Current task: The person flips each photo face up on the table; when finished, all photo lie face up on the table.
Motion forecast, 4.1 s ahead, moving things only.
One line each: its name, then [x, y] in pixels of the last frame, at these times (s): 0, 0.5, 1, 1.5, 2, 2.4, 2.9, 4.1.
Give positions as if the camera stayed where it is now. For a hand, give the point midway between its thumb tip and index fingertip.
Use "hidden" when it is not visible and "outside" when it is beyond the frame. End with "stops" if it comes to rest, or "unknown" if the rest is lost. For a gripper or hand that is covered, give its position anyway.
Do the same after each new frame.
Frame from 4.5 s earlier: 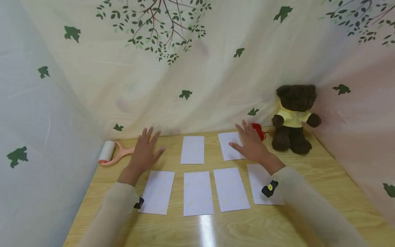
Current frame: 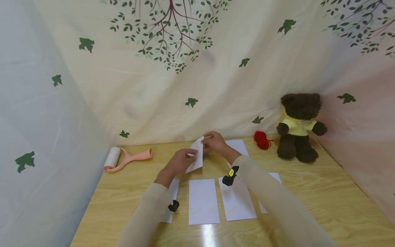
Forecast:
left hand: [197, 155] [194, 148] [185, 150] [183, 159] [194, 159] [224, 160] [230, 166] [229, 165]
right hand: [203, 139] [202, 137] [194, 152] [194, 159] [222, 144] [241, 143] stops

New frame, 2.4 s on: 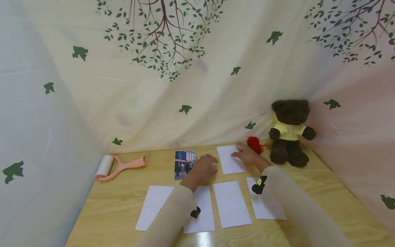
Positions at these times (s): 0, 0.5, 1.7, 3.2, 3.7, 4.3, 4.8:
photo of steak on a dark plate: [231, 159] [230, 160] [231, 160] [226, 153] [223, 153] [218, 162] [218, 163]
left hand: [218, 166] [224, 171] [223, 170] [226, 159] [224, 149] [207, 158] [188, 170]
right hand: [235, 148] [233, 149] [234, 149] [232, 139] [229, 139] [215, 152] [212, 156]

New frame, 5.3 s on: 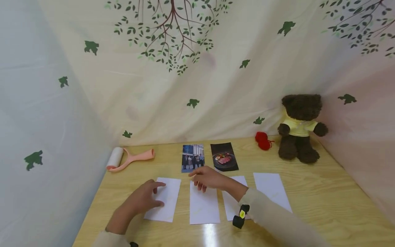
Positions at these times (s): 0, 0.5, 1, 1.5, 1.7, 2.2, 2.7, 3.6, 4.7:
family portrait photo: [164, 200] [168, 200] [170, 201] [170, 200] [170, 201] [170, 200] [173, 199] [167, 201] [166, 199]
left hand: [166, 195] [169, 201] [164, 201] [163, 209] [163, 209] [163, 207] [166, 206] [175, 185] [160, 193]
right hand: [191, 177] [183, 184] [182, 184] [181, 184] [182, 184] [182, 185] [182, 175] [177, 169] [173, 185]

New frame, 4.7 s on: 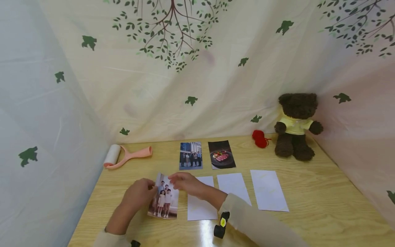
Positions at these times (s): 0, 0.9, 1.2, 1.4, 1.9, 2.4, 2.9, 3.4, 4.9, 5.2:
left hand: [158, 190] [180, 196] [193, 201] [193, 201] [194, 201] [193, 205] [192, 204] [196, 202] [202, 174] [198, 177]
right hand: [171, 182] [198, 175] [212, 179] [214, 181] [212, 178] [211, 177] [208, 175] [208, 169] [206, 163] [203, 168]

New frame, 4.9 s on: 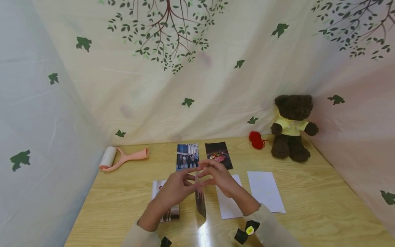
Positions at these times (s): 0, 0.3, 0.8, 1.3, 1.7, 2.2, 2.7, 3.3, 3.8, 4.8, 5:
left hand: [199, 176] [195, 179] [185, 188] [202, 193] [222, 199] [221, 206] [222, 207] [221, 205] [226, 198] [228, 181] [224, 185]
right hand: [203, 165] [200, 170] [196, 181] [212, 171] [237, 180] [238, 181] [237, 179] [237, 174] [237, 168] [230, 177] [227, 182]

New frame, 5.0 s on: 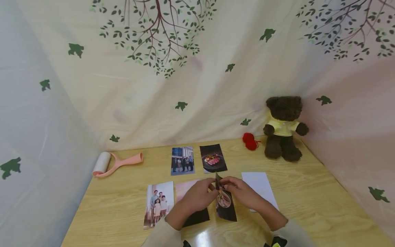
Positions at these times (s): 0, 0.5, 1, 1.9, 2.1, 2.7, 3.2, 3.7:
left hand: [219, 186] [208, 196] [207, 196] [244, 198] [251, 203] stops
right hand: [222, 183] [221, 191] [222, 192] [262, 177] [266, 178] [266, 177] [265, 175] [264, 164]

